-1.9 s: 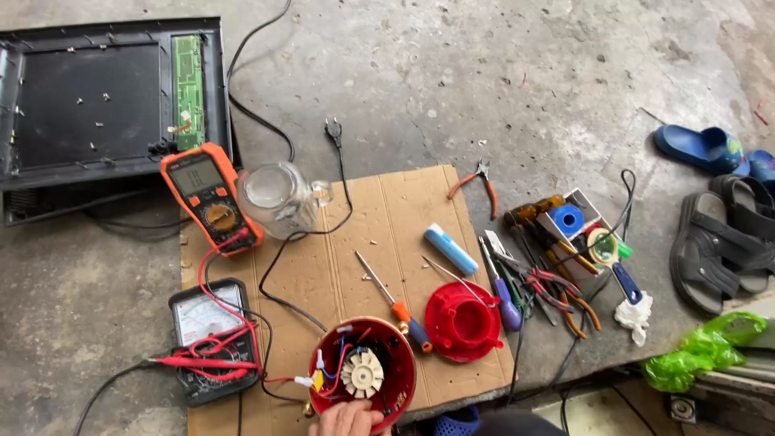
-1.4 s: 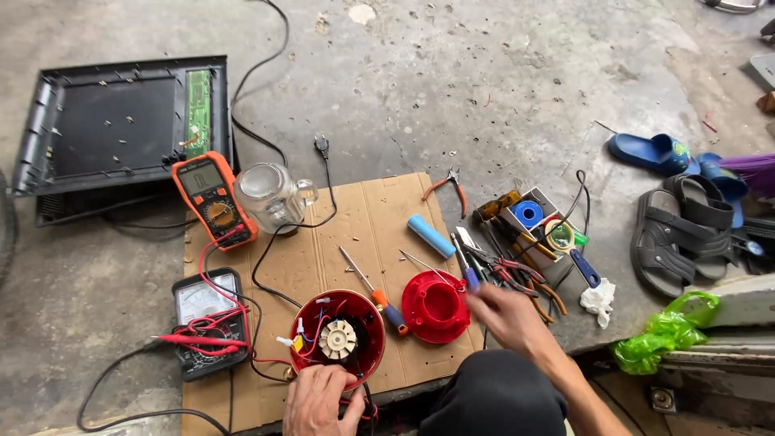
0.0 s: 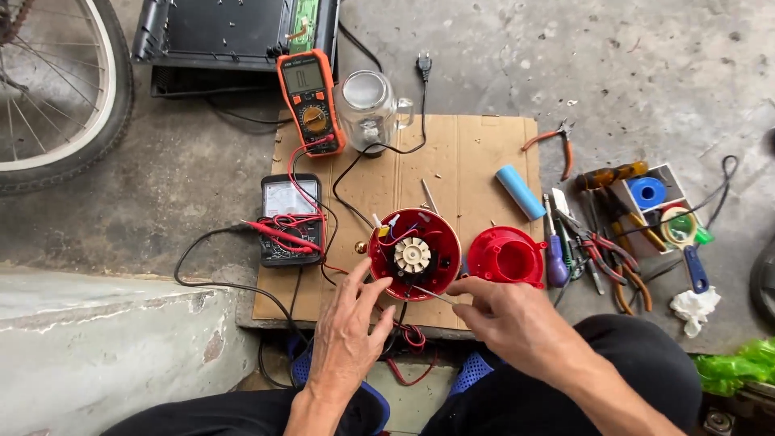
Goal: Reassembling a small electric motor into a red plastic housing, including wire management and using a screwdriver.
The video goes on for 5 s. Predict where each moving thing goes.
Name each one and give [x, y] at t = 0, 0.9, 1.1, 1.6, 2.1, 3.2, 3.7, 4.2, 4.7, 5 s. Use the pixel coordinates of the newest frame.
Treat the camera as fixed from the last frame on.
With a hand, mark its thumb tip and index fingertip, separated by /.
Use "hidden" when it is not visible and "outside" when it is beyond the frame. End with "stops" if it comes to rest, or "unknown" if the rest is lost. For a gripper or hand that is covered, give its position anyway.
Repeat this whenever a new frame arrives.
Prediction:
thin metal tool with loop handle: [446, 300] [429, 294] [426, 292] [428, 294] [430, 281] [433, 285] [434, 278] [428, 292] [427, 278] [443, 287]
left hand: [388, 314]/[386, 280] [401, 313]/[390, 283] [400, 312]/[388, 291] [403, 307]/[389, 290] [410, 299]/[395, 285] [413, 305]/[405, 287] [411, 303]/[406, 289] [410, 300]/[404, 289] stops
right hand: [466, 312]/[452, 303] [462, 302]/[453, 312] [458, 305]/[444, 308] [460, 322]/[442, 303] [466, 321]/[442, 286] [470, 301]/[443, 296] [462, 284]/[449, 297] [463, 304]/[451, 297] [465, 294]/[440, 285] [462, 292]/[451, 303]

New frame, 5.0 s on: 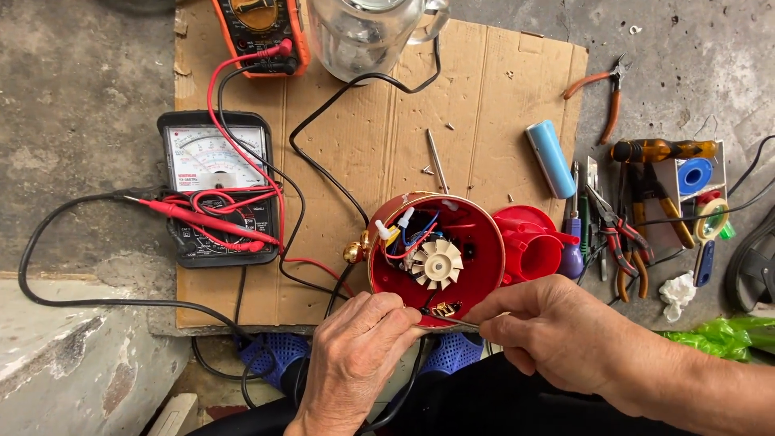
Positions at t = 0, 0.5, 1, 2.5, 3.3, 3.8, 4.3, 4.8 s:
red motor housing: [436, 260] [440, 262] [441, 264] [441, 269] [413, 237] [445, 269] [466, 288] [528, 396]
thin metal tool with loop handle: [465, 323] [452, 321] [454, 321] [455, 318] [466, 288] [547, 368] outside outside
left hand: [418, 331]/[414, 322] [420, 323]/[419, 315] [424, 325]/[422, 312] [441, 323]/[432, 318] [448, 308]/[433, 304] [438, 321]/[424, 310] [444, 334]/[437, 305] outside
right hand: [489, 331]/[467, 337] [499, 368]/[467, 319] [486, 370]/[467, 323] [499, 351]/[459, 327] [493, 339]/[474, 308] [563, 390]/[530, 354] outside/[538, 418] outside

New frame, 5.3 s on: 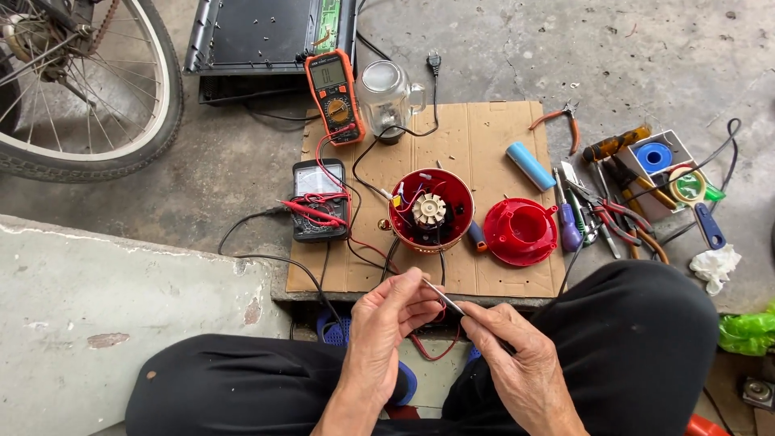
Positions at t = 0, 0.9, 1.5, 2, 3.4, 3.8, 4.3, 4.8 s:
red motor housing: [430, 211] [412, 211] [407, 225] [405, 223] [412, 220] [410, 224] [411, 220] [415, 225]
thin metal tool with loop handle: [455, 308] [437, 238] [421, 246] [415, 249] [393, 263] [393, 260] [393, 260] [417, 235]
left hand: [410, 274]/[427, 279] [409, 263]/[410, 264] [393, 270]/[394, 277] [387, 268]/[395, 276] [388, 273]/[388, 265] [387, 273]/[399, 279] [392, 274]/[393, 274] [394, 268]/[396, 273]
right hand: [468, 330]/[455, 305] [450, 247]/[442, 240] [431, 256]/[419, 242] [420, 259]/[412, 252] [416, 275]/[402, 252] [413, 269]/[401, 248] [408, 269]/[394, 246] [426, 249]/[417, 230]

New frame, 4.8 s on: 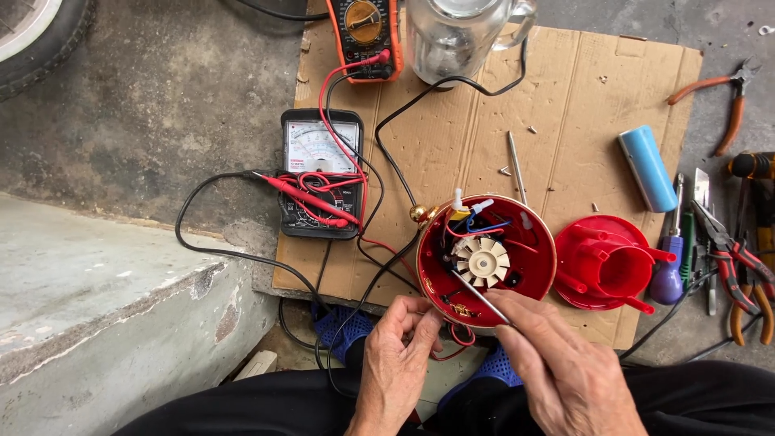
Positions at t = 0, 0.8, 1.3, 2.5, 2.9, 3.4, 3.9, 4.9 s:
red motor housing: [486, 262] [471, 252] [470, 261] [491, 268] [500, 254] [503, 251] [506, 251] [506, 272]
thin metal tool with loop handle: [494, 310] [474, 322] [460, 328] [590, 309] [598, 299] [637, 292] [595, 194] [559, 188]
blue and white flashlight: [648, 170] [648, 170] [648, 170] [648, 170] [648, 170] [648, 170] [648, 170] [713, 240]
left hand: [441, 316]/[439, 313] [419, 304]/[411, 273] [432, 310]/[416, 277] [452, 324]/[435, 285] [451, 327]/[457, 308] [455, 320]/[455, 301] [458, 320]/[461, 307] [445, 278]/[434, 233]
right hand: [507, 342]/[497, 303] [518, 365]/[502, 326] [500, 361]/[494, 343] [621, 348]/[599, 336] [621, 345]/[600, 324] [639, 330]/[631, 307] [625, 228]/[630, 195] [696, 251]/[684, 215]

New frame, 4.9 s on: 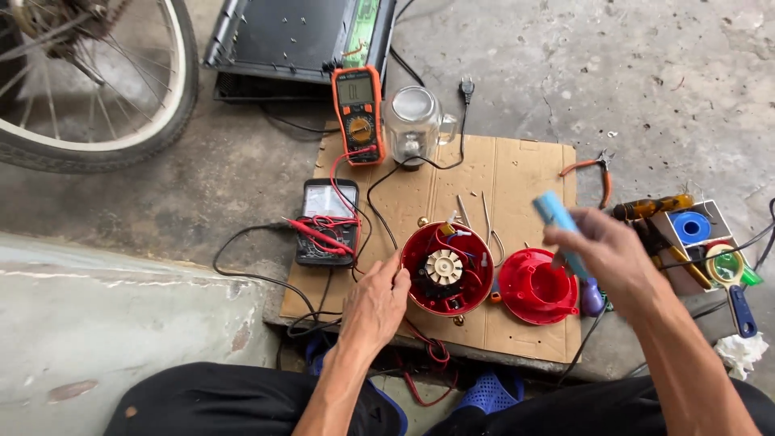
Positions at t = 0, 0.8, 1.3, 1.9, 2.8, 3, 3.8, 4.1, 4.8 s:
blue and white flashlight: [562, 233] [499, 359] [555, 281] [541, 285] [495, 310] [493, 316] [464, 343] [464, 342] [476, 320]
left hand: [403, 270]/[399, 249] [445, 348]/[468, 346] [393, 295]/[415, 280] [387, 340]/[394, 333] [387, 293]/[392, 290] [387, 291]/[392, 293] [404, 300]/[391, 281] [405, 299]/[391, 275] [393, 285]/[386, 270]
right hand: [550, 237]/[550, 225] [486, 371]/[503, 314] [536, 290]/[514, 287] [502, 295]/[530, 268] [464, 306]/[489, 280] [462, 312]/[487, 282] [439, 339]/[467, 303] [441, 341]/[466, 303] [457, 317]/[468, 291]

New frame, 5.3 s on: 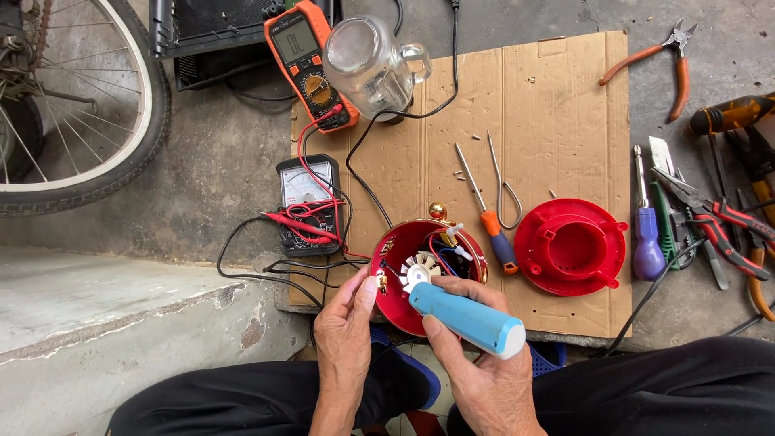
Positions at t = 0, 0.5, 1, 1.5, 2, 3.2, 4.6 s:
red motor housing: [426, 274] [427, 273] [429, 274] [465, 276] [489, 255] [491, 239] [419, 267]
blue and white flashlight: [466, 320] [469, 317] [469, 317] [538, 308] [585, 312] [445, 380] [455, 314]
left hand: [370, 287]/[369, 268] [372, 286]/[375, 269] [372, 288]/[374, 270] [407, 302]/[399, 273] [472, 295]/[446, 243] [478, 290]/[437, 253] [352, 295]/[375, 272]
right hand: [428, 328]/[446, 287] [432, 326]/[451, 285] [431, 327]/[448, 288] [498, 316]/[521, 273] [540, 306]/[574, 272] [421, 372]/[426, 342] [415, 325]/[441, 280]

